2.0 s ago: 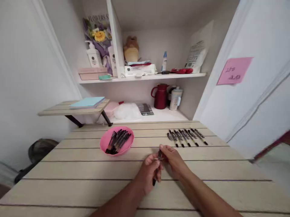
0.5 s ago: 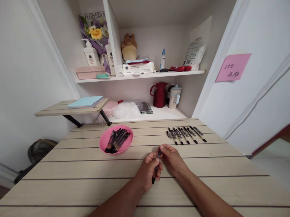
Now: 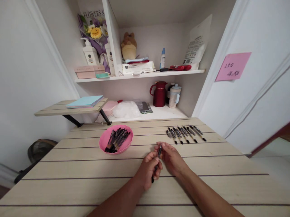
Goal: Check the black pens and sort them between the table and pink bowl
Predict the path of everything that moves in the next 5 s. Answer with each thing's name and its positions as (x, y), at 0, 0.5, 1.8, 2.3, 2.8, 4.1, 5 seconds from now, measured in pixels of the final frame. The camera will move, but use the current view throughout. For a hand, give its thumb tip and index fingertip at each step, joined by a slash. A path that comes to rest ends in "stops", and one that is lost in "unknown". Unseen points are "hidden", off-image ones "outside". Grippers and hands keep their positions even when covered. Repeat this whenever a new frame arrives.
black gel pen: (156, 165) (156, 165) (156, 165) (156, 164) (164, 140) (167, 135) (168, 135)
left hand: (160, 158)/(160, 158) (160, 158)/(159, 158) (161, 160)/(162, 158) (159, 158)/(159, 155) (164, 136)/(163, 135) (166, 133)/(164, 131) (165, 132)/(163, 131)
right hand: (163, 145)/(160, 146) (163, 144)/(160, 146) (173, 140)/(175, 142) (177, 142)/(178, 145) (171, 148)/(172, 154) (170, 152)/(171, 155) (169, 153)/(169, 155)

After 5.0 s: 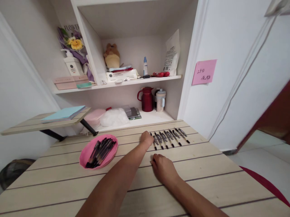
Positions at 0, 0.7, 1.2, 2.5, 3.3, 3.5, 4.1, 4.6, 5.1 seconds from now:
clear and black pen cap: hidden hidden hidden (157, 154) (158, 156) (163, 150) (198, 146) (203, 148) (201, 148)
left hand: (151, 139)/(150, 137) (115, 139)/(115, 137) (103, 145)/(101, 142) (158, 160)/(157, 163) (160, 165)/(161, 161) (161, 167)/(163, 164) (159, 167)/(161, 163) (159, 167)/(162, 164) (160, 167)/(163, 165)
right hand: (154, 162)/(155, 163) (154, 161)/(154, 163) (153, 161)/(154, 162) (157, 148)/(155, 151) (161, 147)/(157, 149) (168, 144)/(163, 144) (194, 148)/(196, 147) (204, 149)/(205, 151) (202, 150)/(204, 152)

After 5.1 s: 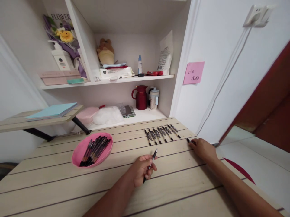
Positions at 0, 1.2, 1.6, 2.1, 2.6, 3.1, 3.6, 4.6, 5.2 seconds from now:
black gel pen: (150, 166) (149, 169) (149, 168) (149, 168) (149, 168) (150, 167) (150, 167) (197, 155) (198, 155)
left hand: (154, 161)/(156, 159) (155, 162)/(154, 161) (155, 161)/(155, 161) (155, 160)/(155, 161) (154, 161)/(156, 160) (155, 161)/(156, 160) (155, 161)/(156, 160) (158, 164)/(158, 159) (159, 165)/(158, 160)
right hand: (191, 144)/(193, 146) (156, 148)/(155, 152) (157, 148)/(155, 150) (156, 148)/(155, 151) (182, 148)/(182, 147) (200, 151)/(199, 152) (199, 150)/(200, 152) (199, 158)/(202, 164) (200, 157)/(204, 160)

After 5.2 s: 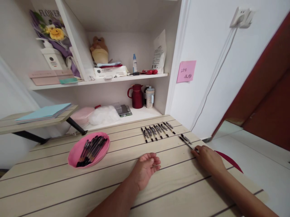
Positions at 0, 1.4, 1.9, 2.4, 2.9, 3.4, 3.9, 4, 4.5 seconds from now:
black gel pen: hidden hidden (143, 164) (145, 168) (146, 168) (144, 171) stops
clear and black pen cap: hidden hidden (147, 150) (149, 153) (157, 141) (171, 146) (181, 148) stops
left hand: (155, 160)/(154, 156) (91, 151)/(90, 153) (149, 164)/(145, 163) (150, 163)/(151, 163) (150, 165)/(151, 158) stops
right hand: (193, 151)/(197, 154) (165, 167)/(166, 169) (149, 145)/(148, 149) (147, 148)/(146, 152) (155, 142)/(152, 140) (171, 150)/(172, 146) (183, 152)/(185, 151) (184, 153)/(187, 153) (187, 152)/(190, 154)

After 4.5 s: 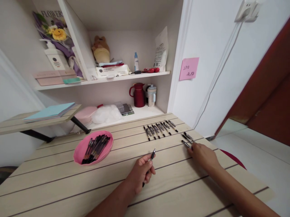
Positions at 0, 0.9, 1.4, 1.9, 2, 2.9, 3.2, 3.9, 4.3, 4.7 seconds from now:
black gel pen: (149, 168) (153, 169) (155, 169) (154, 169) (153, 168) (153, 165) (153, 166) (152, 161) (152, 162) (158, 166)
left hand: (154, 162)/(156, 156) (159, 162)/(159, 160) (160, 159)/(160, 160) (157, 158)/(160, 161) (157, 158)/(160, 160) (156, 157)/(158, 159) (156, 158)/(159, 159) (153, 159)/(154, 155) (154, 160)/(155, 156) (157, 162)/(156, 157)
right hand: (190, 150)/(194, 152) (167, 150)/(169, 157) (160, 148)/(158, 152) (159, 148)/(158, 153) (159, 147)/(157, 151) (159, 142)/(158, 142) (172, 141)/(172, 140) (192, 150)/(195, 154) (193, 149)/(195, 153) (172, 168)/(175, 175)

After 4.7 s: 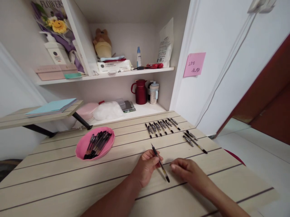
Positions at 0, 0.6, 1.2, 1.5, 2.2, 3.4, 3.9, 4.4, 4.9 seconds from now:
black gel pen: (160, 163) (172, 155) (191, 148) stops
black gel pen: hidden hidden hidden hidden hidden (149, 153) (148, 161) (148, 163) (148, 160)
left hand: (159, 159)/(158, 155) (157, 155)/(156, 150) (157, 156)/(157, 152) (157, 157)/(157, 152) (149, 149)/(150, 144) (152, 156)/(147, 154) (154, 154)/(152, 156) (154, 155)/(152, 158) (152, 153)/(152, 157)
right hand: (173, 165)/(176, 173) (179, 166)/(178, 169) (199, 157)/(201, 163) (195, 153)/(197, 159) (204, 160)/(203, 164) (152, 140)/(150, 141) (151, 143)/(150, 144) (150, 144)/(151, 149) (153, 143)/(149, 141)

